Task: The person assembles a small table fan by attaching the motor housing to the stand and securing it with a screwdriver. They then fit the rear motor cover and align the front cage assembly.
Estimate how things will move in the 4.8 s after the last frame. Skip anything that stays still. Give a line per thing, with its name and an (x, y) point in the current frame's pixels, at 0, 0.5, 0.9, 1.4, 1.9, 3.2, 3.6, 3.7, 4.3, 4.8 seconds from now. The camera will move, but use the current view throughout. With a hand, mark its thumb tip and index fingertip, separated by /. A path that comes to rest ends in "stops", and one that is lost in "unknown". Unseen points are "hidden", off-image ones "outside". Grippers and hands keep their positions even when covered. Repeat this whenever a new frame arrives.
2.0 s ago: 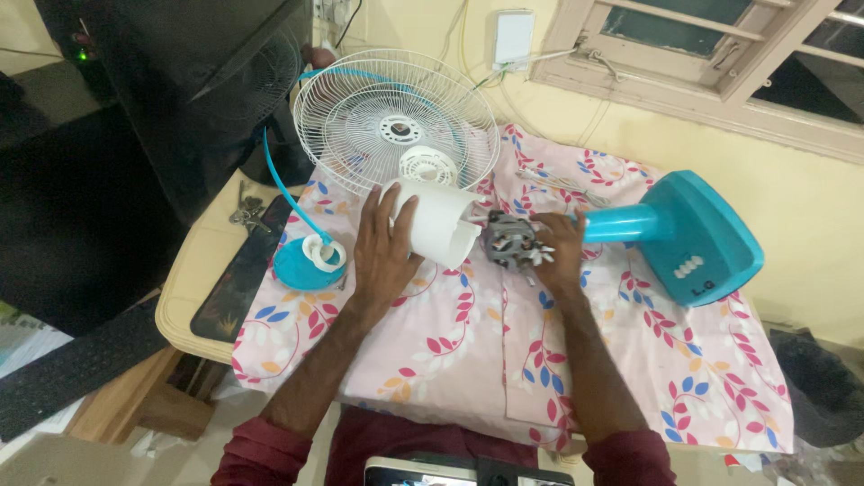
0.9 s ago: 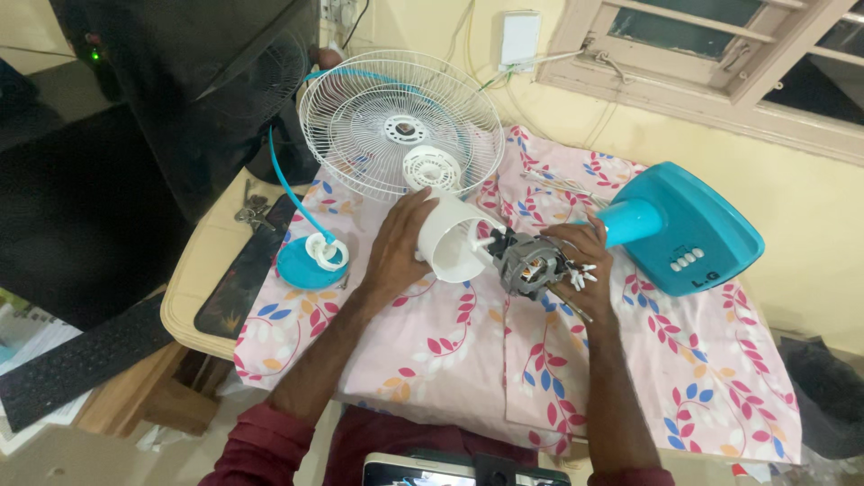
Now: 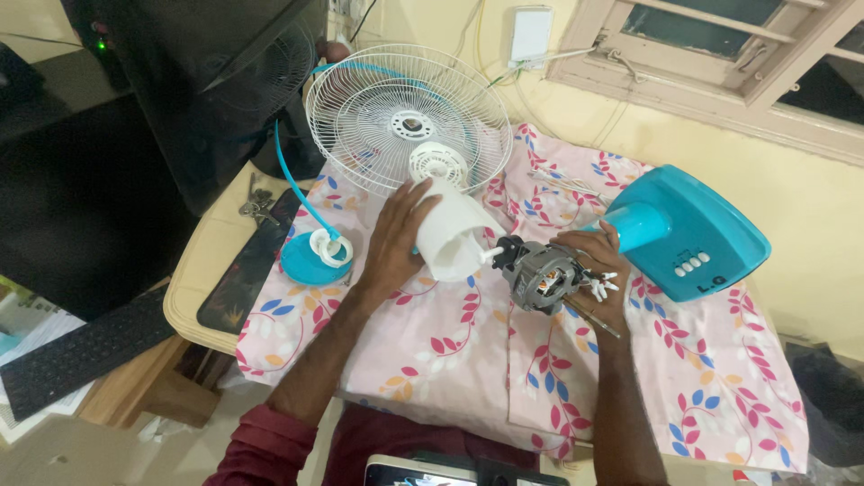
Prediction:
white plastic motor cover: (454, 231) (470, 239) (470, 238) (476, 243) (492, 254) (492, 257) (493, 259) (495, 261) (493, 260) (489, 254)
teal fan stand with motor: (632, 228) (625, 228) (622, 228) (616, 229) (623, 233) (613, 238) (614, 239) (615, 241) (617, 239) (636, 248)
small white oscillation knob: (490, 254) (473, 253) (471, 254) hidden hidden hidden hidden hidden hidden hidden
left hand: (436, 248)/(438, 196) (447, 260)/(454, 206) (443, 258)/(456, 206) (455, 267)/(467, 212) (478, 284)/(457, 207) (478, 284)/(458, 214) (480, 289)/(469, 218) stops
right hand: (555, 292)/(555, 252) (531, 285)/(538, 253) (532, 286)/(539, 259) (522, 283)/(531, 259) (520, 270)/(557, 232) (513, 269)/(548, 235) (517, 286)/(528, 237) (536, 291)/(532, 243) (603, 257)/(588, 236) (597, 252)/(594, 230)

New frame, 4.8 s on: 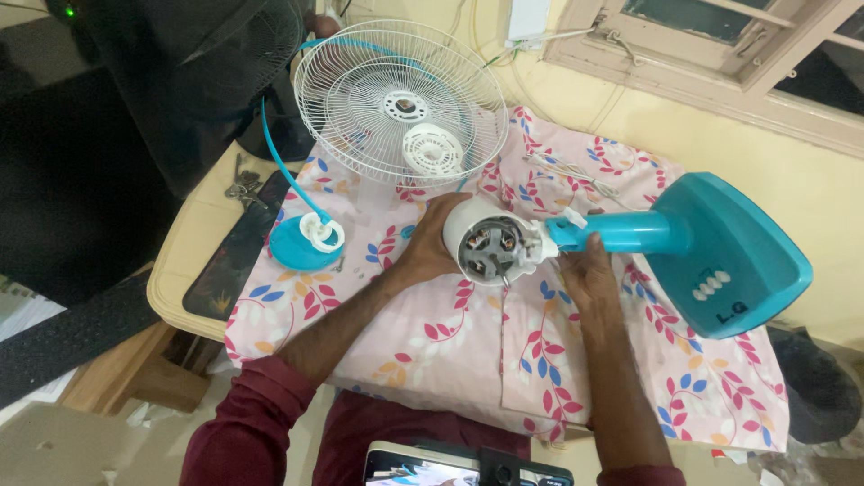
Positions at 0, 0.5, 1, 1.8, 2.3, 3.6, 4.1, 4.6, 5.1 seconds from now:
white plastic motor cover: (486, 239) (481, 234) (489, 242) (493, 238) (469, 220) (472, 221) (490, 228) (499, 244) (497, 244)
teal fan stand with motor: (635, 232) (619, 232) (634, 240) (644, 256) (638, 186) (647, 228) (649, 239) (659, 237) (656, 235)
left hand: (478, 272)/(467, 197) (474, 269)/(456, 194) (474, 275)/(468, 201) (490, 284)/(483, 206) (477, 255)/(456, 193) (474, 264)/(459, 191) (483, 263)/(471, 192) (490, 276)/(485, 210) (484, 282)/(482, 208)
right hand: (596, 237)/(592, 214) (582, 212)/(573, 212) (594, 220)/(580, 217) (602, 228)/(590, 229) (581, 197)/(574, 188) (590, 213)/(595, 200) (602, 218)/(606, 219) (626, 222)/(621, 221) (626, 219)/(618, 223)

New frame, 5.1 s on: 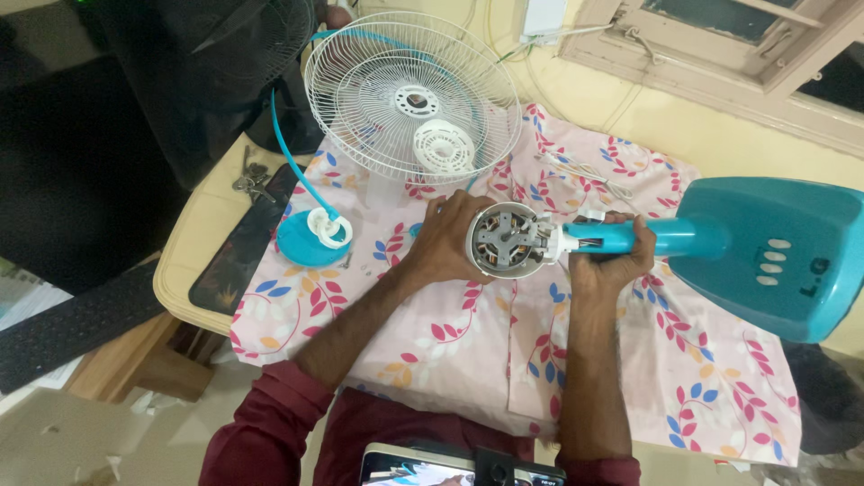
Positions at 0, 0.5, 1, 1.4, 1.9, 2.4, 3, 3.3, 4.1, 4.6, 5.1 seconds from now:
white plastic motor cover: (506, 242) (498, 245) (489, 246) (496, 252) (510, 252) (487, 228) (480, 227) (473, 225) (472, 219) (474, 211) (526, 172)
teal fan stand with motor: (671, 238) (676, 235) (693, 239) (690, 246) (688, 245) (676, 239) (643, 204) (640, 202) (642, 204) (648, 208) (648, 208)
left hand: (491, 280)/(492, 205) (492, 279)/(499, 211) (485, 271)/(484, 202) (488, 277)/(488, 208) (492, 288)/(496, 208) (483, 267)/(479, 191) (457, 247)/(477, 195) (466, 246)/(485, 202) (463, 256)/(458, 179) (466, 235)/(444, 166) (433, 244)/(442, 237)
right hand: (640, 220)/(632, 223) (637, 223)/(634, 213) (632, 233)/(645, 215) (637, 238)/(645, 220) (648, 238)/(648, 219) (673, 240)/(651, 219) (668, 205)/(626, 191) (668, 209)/(632, 191) (630, 204)/(637, 204) (478, 250)/(501, 191) (552, 201)/(560, 171)

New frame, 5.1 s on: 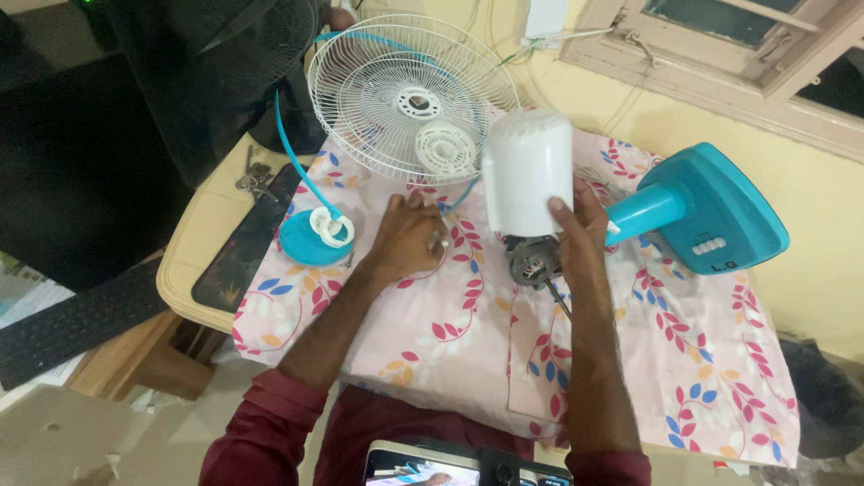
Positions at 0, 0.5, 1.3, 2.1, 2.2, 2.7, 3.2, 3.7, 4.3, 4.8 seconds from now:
white plastic motor cover: (528, 173) (457, 235) (459, 212) (406, 220) (409, 229) stops
small white oscillation knob: (444, 242) (382, 162) (411, 176) (448, 198) (488, 227) (501, 231) (494, 235) (498, 234) stops
left hand: (434, 244)/(443, 237) (381, 166)/(383, 156) (401, 185)/(403, 170) (453, 228)/(441, 202) (473, 249)/(483, 232) (492, 248)/(495, 223) (485, 234)/(482, 228) (496, 243)/(497, 232) (492, 234)/(497, 246) (492, 248)/(501, 230)
right hand: (553, 201)/(561, 172) (471, 266)/(478, 205) (463, 243)/(493, 190) (436, 265)/(454, 187) (475, 253)/(480, 203) (605, 229)/(615, 219) (517, 231)/(514, 216) stops

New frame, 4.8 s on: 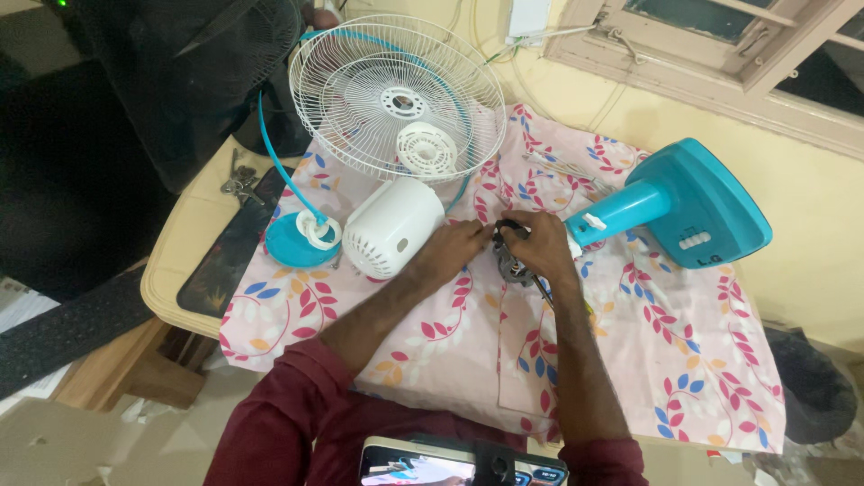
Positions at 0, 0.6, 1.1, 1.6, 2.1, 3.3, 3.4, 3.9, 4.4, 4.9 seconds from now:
white plastic motor cover: (393, 228) (393, 228) (393, 228) (393, 228) (393, 228) (393, 228) (393, 228) (403, 225) (471, 210) (490, 223)
teal fan stand with motor: (630, 207) (624, 206) (625, 206) (625, 205) (627, 210) (631, 205) (628, 206) (630, 207) (661, 214) (678, 217)
left hand: (479, 248)/(488, 229) (480, 243)/(478, 238) (475, 240)/(485, 225) (484, 242)/(481, 226) (481, 247)/(479, 238) (483, 240)/(487, 218) (474, 220)/(469, 191) (407, 260)/(379, 200) (455, 257)/(450, 177) (455, 258)/(481, 209)
right hand: (505, 229)/(505, 215) (521, 219)/(519, 194) (530, 221)/(517, 199) (529, 220)/(516, 203) (522, 218)/(514, 206) (578, 224)/(575, 222) (578, 224)/(568, 218) (568, 221)/(570, 208) (607, 218)/(602, 218) (624, 212)/(619, 217)

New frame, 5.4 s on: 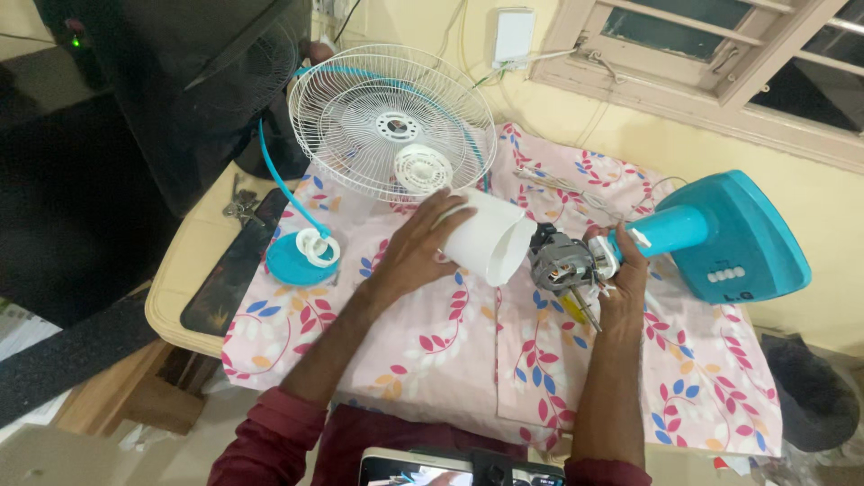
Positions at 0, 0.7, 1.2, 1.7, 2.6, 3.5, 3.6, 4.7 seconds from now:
white plastic motor cover: (485, 235) (484, 230) (467, 227) (459, 232) (471, 247) (475, 244) (475, 246) (476, 224)
teal fan stand with motor: (668, 231) (662, 236) (654, 232) (645, 216) (653, 225) (652, 225) (654, 225) (648, 220)
left hand: (459, 262)/(475, 208) (462, 261)/(482, 214) (456, 264)/(461, 202) (451, 265)/(436, 192) (426, 206)/(452, 237) (438, 258)/(439, 190) (442, 267)/(451, 205) (429, 243)/(465, 213)
right hand: (622, 224)/(616, 230) (609, 219)/(604, 227) (591, 217)/(585, 212) (590, 219)/(592, 218) (591, 222)/(594, 224) (607, 214)/(596, 216) (609, 215)/(598, 215) (606, 218)/(589, 218)

